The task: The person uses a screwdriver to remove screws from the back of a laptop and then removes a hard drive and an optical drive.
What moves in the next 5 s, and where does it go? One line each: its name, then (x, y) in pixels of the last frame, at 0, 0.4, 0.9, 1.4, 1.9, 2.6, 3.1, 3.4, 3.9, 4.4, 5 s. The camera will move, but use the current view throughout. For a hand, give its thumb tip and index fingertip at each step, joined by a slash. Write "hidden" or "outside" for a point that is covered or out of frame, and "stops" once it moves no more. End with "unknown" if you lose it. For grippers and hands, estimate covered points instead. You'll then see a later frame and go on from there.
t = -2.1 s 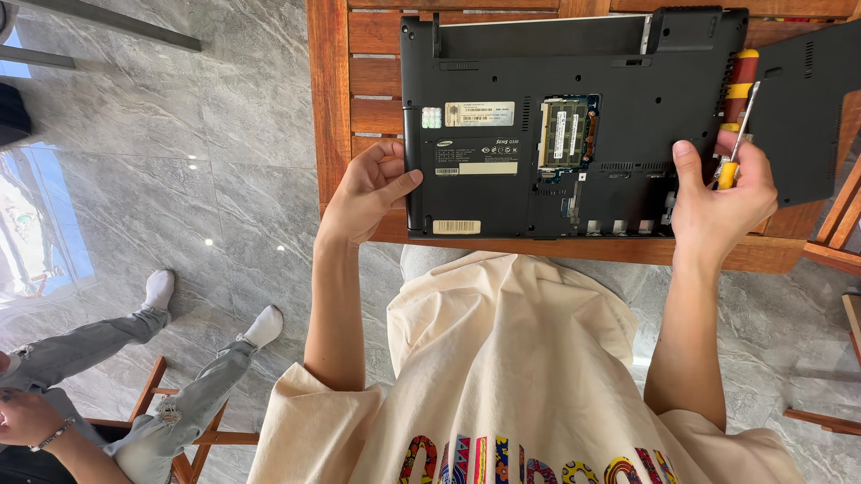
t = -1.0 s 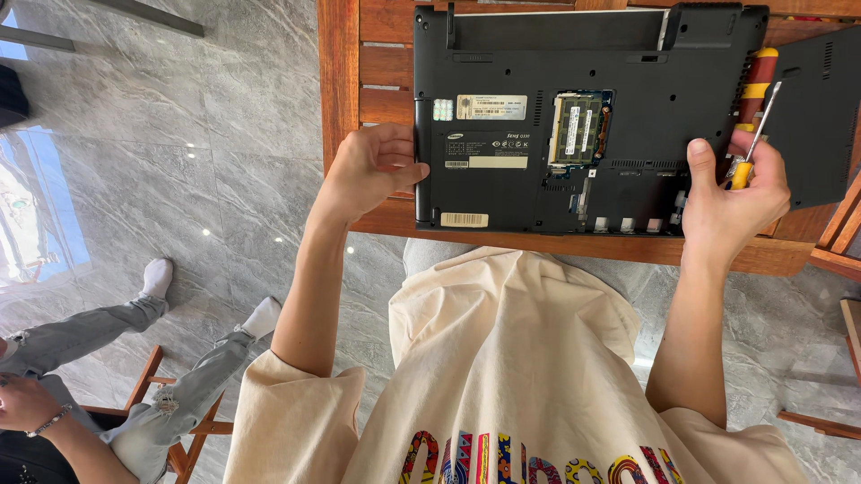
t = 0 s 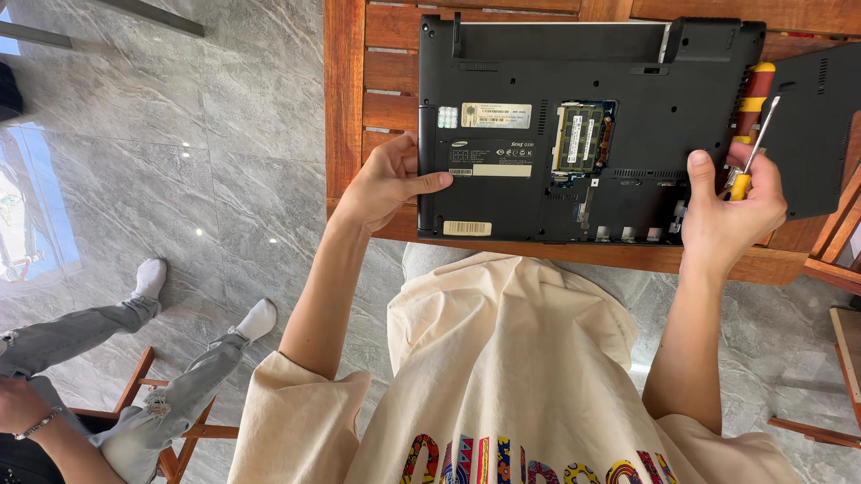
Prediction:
black laptop with bottom cover: (579, 133) (579, 135) (579, 135) (580, 135) (580, 135) (575, 135) (536, 174) (542, 174) (538, 181) stops
silver optical drive: (424, 169) (425, 172) (420, 170) (408, 169) (355, 171) (421, 167) (393, 189) (374, 116) (581, 36) (643, 30) (605, 20)
yellow-handled screwdriver: (752, 155) (752, 157) (747, 167) (747, 166) (747, 167) (742, 161) (698, 209) (711, 211) (822, 53) (763, 38) (705, 23)
left hand: (448, 181)/(449, 147) (448, 185)/(455, 158) (449, 212)/(452, 174) (419, 193)/(428, 173) (336, 192)/(347, 171) (400, 177)/(416, 161) (381, 188)/(390, 186) (369, 121)/(376, 123) (554, 25)/outside outside outside
right hand: (693, 152)/(723, 150) (696, 155)/(721, 152) (697, 155)/(722, 156) (695, 156)/(722, 156) (685, 155)/(722, 156) (666, 160)/(720, 153) (632, 200)/(686, 193) (651, 194)/(693, 196) (803, 21)/(750, 55) (679, 58)/(680, 44) (648, 46)/(651, 30)

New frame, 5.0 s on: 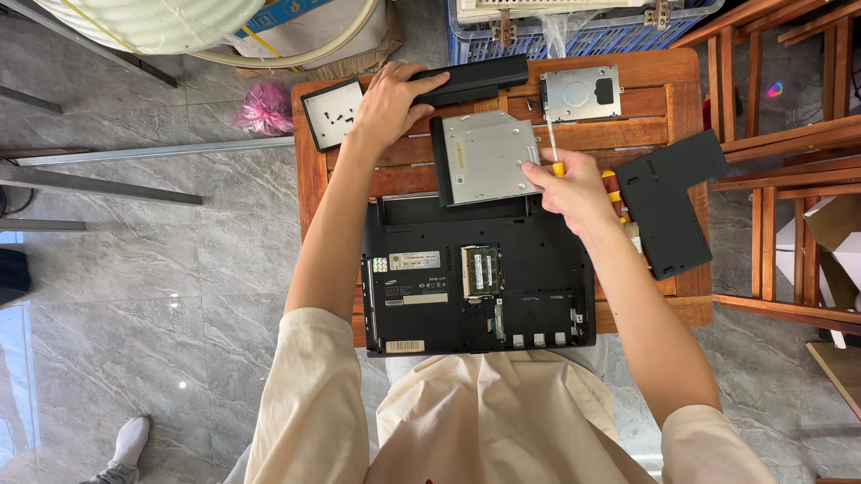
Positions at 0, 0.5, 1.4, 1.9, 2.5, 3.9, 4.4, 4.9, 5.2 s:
silver optical drive: (486, 159) (432, 154) (420, 148) (420, 148) (420, 148) (420, 148) (420, 148) (423, 139) (423, 115)
yellow-handled screwdriver: (554, 149) (481, 149) (506, 96) (467, 66) (502, 97) (691, 76) (688, 67) (626, 206) (606, 253)
black laptop battery: (460, 82) (458, 82) (459, 79) (453, 83) (483, 106) (529, 104) (546, 96) stops
hard drive in metal caddy: (581, 94) (581, 94) (581, 94) (581, 94) (581, 94) (667, 92) (662, 93) stops
left hand: (428, 111)/(444, 78) (423, 92)/(445, 73) (426, 95)/(432, 52) (390, 155)/(347, 104) (418, 188)/(404, 128) (531, 125)/(558, 99) (502, 150)/(473, 107) (466, 179)/(421, 142) (465, 156)/(425, 124)
right hand: (522, 168)/(525, 157) (465, 162)/(473, 156) (476, 124)/(490, 84) (462, 116)/(469, 63) (469, 139)/(505, 128) (668, 129)/(678, 63) (653, 125)/(671, 48) (573, 216)/(603, 178) (568, 242)/(583, 228)

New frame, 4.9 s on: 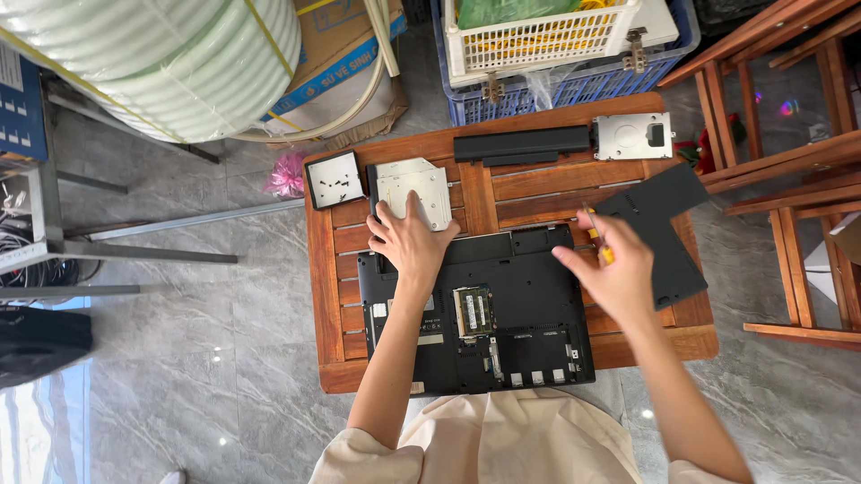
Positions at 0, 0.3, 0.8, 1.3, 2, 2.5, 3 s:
black laptop with bottom cover: (474, 309) (472, 314) (472, 312) (474, 289) (476, 277) (473, 278) (472, 285)
silver optical drive: (410, 195) (410, 174) stops
yellow-handled screwdriver: (600, 241) (589, 287) (590, 302) (592, 266) (600, 259) (607, 263) (584, 351)
left hand: (455, 226)/(412, 197) (452, 206)/(414, 181) (386, 317)/(353, 307) (379, 307)/(361, 297) (378, 311)/(376, 302) (374, 305)/(376, 303) (377, 314)/(380, 311)
right hand: (553, 254)/(575, 216) (552, 278)/(565, 264) (547, 300)/(577, 279) (544, 275)/(575, 254) (557, 264)/(581, 253) (565, 263)/(580, 251) (525, 378)/(553, 307)

